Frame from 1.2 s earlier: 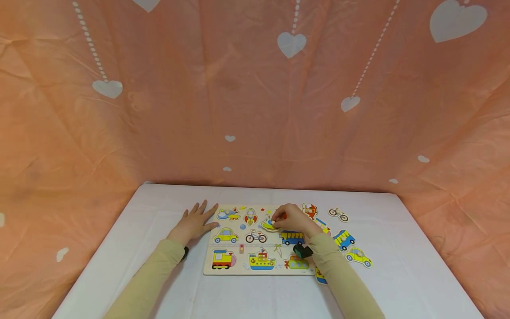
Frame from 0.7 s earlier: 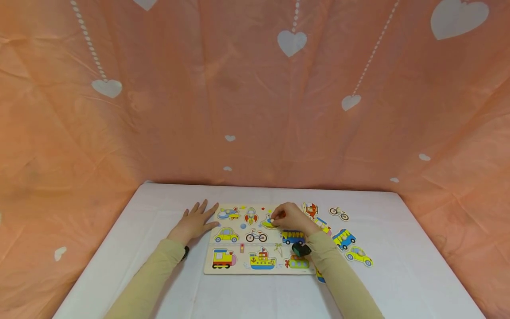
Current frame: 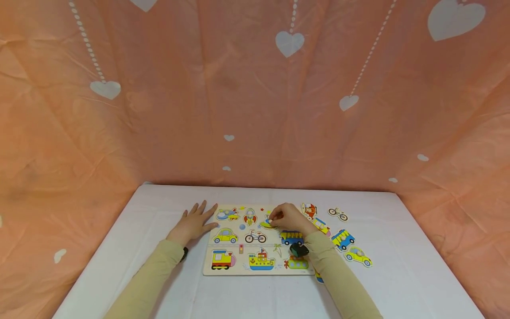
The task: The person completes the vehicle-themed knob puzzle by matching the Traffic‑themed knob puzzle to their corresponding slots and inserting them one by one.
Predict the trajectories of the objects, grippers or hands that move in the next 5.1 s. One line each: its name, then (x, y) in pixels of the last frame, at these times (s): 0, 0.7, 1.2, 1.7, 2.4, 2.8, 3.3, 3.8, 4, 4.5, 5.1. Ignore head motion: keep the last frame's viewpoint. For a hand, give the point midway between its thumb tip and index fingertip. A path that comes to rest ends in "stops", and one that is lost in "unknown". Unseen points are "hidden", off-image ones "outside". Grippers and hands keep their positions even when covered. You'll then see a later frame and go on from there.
right hand: (266, 223) (267, 224) (270, 220) (281, 214) (302, 210) (307, 210) (307, 212) (305, 212) (305, 212) (306, 211) (310, 211)

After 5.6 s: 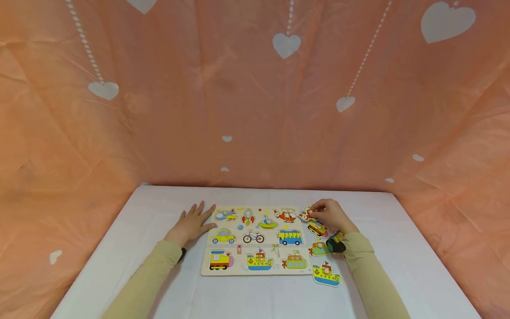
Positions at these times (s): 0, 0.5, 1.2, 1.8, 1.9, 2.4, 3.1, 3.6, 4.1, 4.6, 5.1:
red helicopter puzzle piece: (308, 214) (303, 214) (295, 215) (287, 215) stops
right hand: (307, 213) (300, 213) (292, 214) (285, 214) (284, 214) (282, 215) (281, 215) (281, 215) (281, 215) (285, 215) (291, 215)

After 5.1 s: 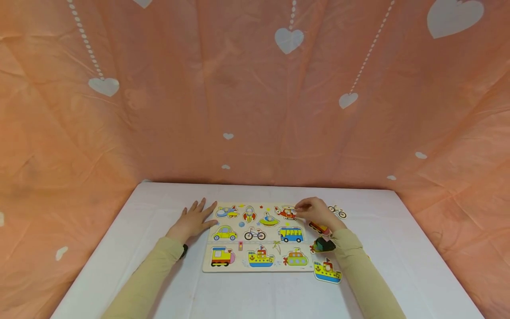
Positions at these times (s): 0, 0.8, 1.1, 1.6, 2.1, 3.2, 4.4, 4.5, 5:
yellow car puzzle piece: (360, 254) (360, 254) (360, 254) (360, 254) (360, 254) (360, 254) (355, 250) (353, 246) (322, 230)
right hand: (293, 213) (303, 215) (307, 215) (317, 217) (332, 225) (352, 247) (351, 247) (349, 244) (318, 230)

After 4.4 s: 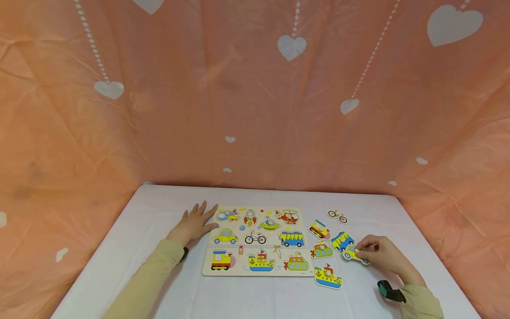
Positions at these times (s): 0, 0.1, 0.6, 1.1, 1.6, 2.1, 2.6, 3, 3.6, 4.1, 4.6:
yellow car puzzle piece: (355, 254) (353, 250) (322, 234) (291, 235) (272, 233) (257, 234) (245, 234) (237, 236) (231, 237) (226, 237) (224, 237)
right hand: (352, 252) (349, 249) (319, 234) (288, 231) (268, 232) (253, 232) (241, 232) (234, 235) (227, 236) (223, 236) (220, 236)

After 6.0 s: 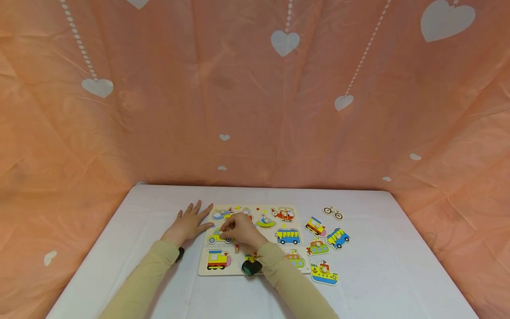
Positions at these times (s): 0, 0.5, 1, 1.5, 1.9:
right hand: (216, 235) (217, 235) (222, 232) (232, 227) unknown

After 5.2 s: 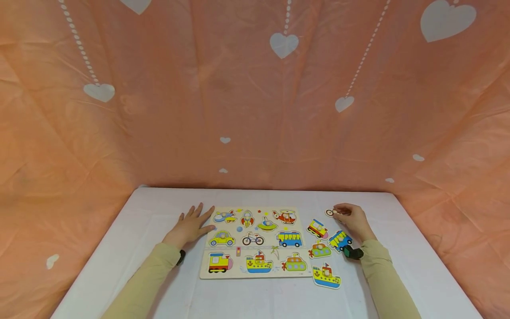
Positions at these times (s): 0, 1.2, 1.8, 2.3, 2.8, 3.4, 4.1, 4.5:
bicycle puzzle piece: (335, 214) (335, 213) (335, 214) (336, 214) (323, 215) (310, 217) (294, 222) (286, 222)
right hand: (331, 211) (331, 212) (331, 214) (332, 212) (320, 213) (306, 214) (288, 221) (281, 222)

